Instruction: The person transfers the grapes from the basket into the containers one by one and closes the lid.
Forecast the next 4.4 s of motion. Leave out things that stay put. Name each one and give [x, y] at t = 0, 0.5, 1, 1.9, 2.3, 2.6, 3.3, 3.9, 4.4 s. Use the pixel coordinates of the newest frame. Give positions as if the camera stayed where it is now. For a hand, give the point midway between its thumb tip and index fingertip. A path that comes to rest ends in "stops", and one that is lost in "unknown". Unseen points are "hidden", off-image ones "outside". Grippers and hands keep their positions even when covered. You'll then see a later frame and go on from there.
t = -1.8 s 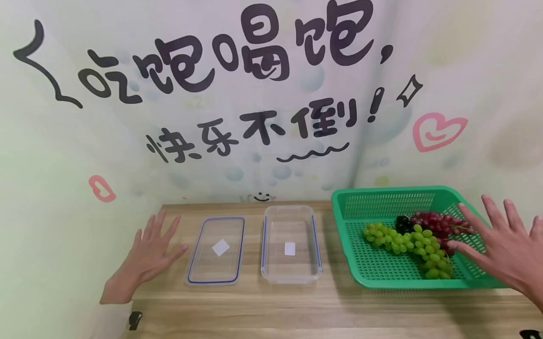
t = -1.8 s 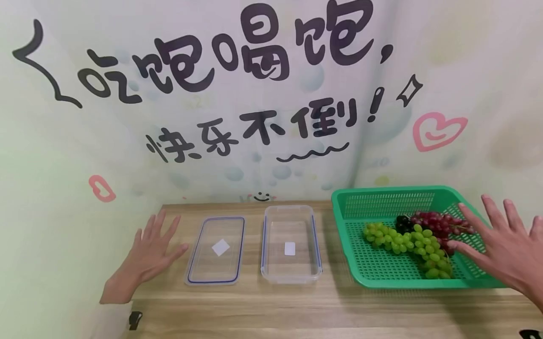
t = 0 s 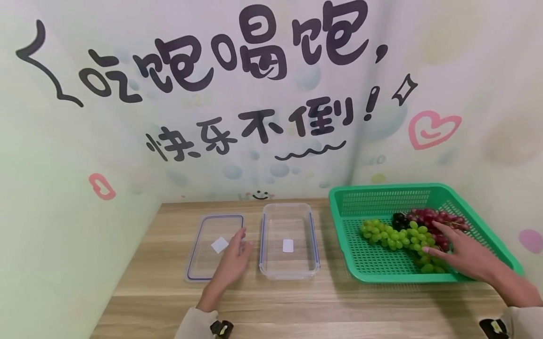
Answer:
bunch of green grapes: [423, 247] [423, 247] [423, 247] [423, 247] [423, 247] [423, 244] [424, 245] [421, 245] [419, 236]
left hand: [247, 234] [252, 232] [259, 233] stops
right hand: [427, 236] [422, 237] [419, 237] [416, 239] [411, 236] [413, 237] [416, 238] [417, 235] [416, 223]

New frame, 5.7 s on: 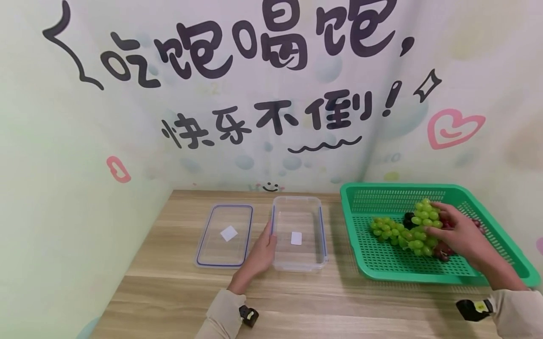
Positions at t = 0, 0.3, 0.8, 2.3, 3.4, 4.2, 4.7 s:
bunch of green grapes: [424, 227] [422, 226] [420, 223] [408, 216] [393, 211] [386, 207] [376, 201]
right hand: [424, 213] [422, 212] [420, 210] [406, 204] [394, 197] [387, 190] [379, 186]

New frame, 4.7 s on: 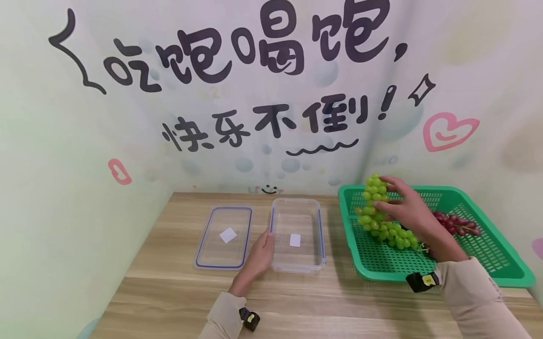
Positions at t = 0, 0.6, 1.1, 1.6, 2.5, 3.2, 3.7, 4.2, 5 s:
bunch of green grapes: [372, 202] [356, 201] [340, 204] [325, 206] [305, 213] [297, 216] [294, 219] [291, 222] [287, 226]
right hand: [375, 187] [357, 187] [341, 190] [326, 194] [306, 199] [300, 203] [298, 205] [296, 208] [291, 213]

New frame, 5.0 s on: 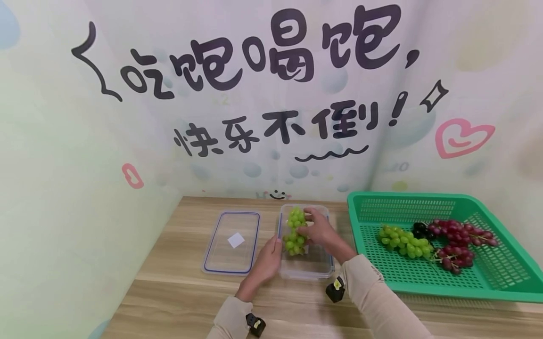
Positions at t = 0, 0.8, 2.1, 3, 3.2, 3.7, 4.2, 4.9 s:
bunch of green grapes: [295, 232] [293, 235] [293, 236] [298, 233] [299, 232] [302, 231] [308, 229] [308, 229]
right hand: [299, 218] [297, 220] [298, 219] [301, 218] [301, 218] [304, 213] [311, 206] [330, 199]

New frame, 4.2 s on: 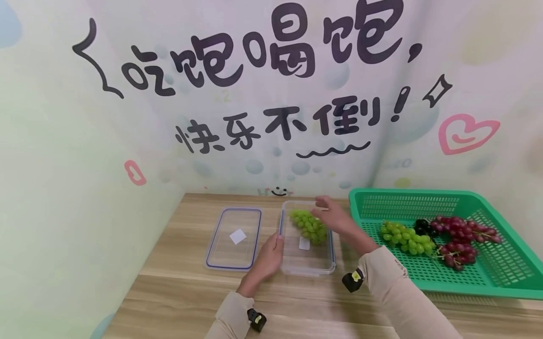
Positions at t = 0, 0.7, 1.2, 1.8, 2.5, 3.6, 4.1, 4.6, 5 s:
right hand: [313, 203] [331, 196] [339, 196] [351, 195] [370, 201] [389, 210] [396, 217] [400, 221] [397, 224]

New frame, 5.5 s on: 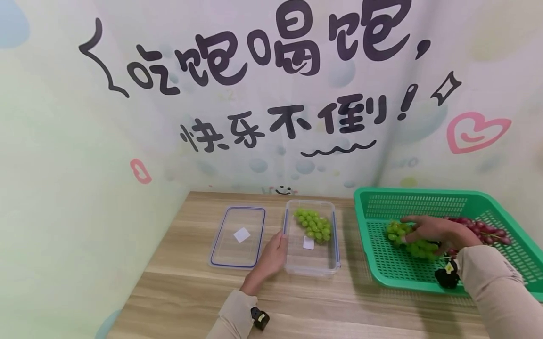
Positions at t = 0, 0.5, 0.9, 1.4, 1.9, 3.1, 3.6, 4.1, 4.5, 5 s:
bunch of green grapes: [413, 240] [413, 241] [413, 242] [410, 242] [407, 236] [401, 220] [397, 215] [389, 208] [383, 207] [373, 206]
right hand: [400, 229] [402, 232] [403, 231] [404, 231] [405, 224] [401, 210] [400, 204] [391, 199] [385, 197] [375, 198]

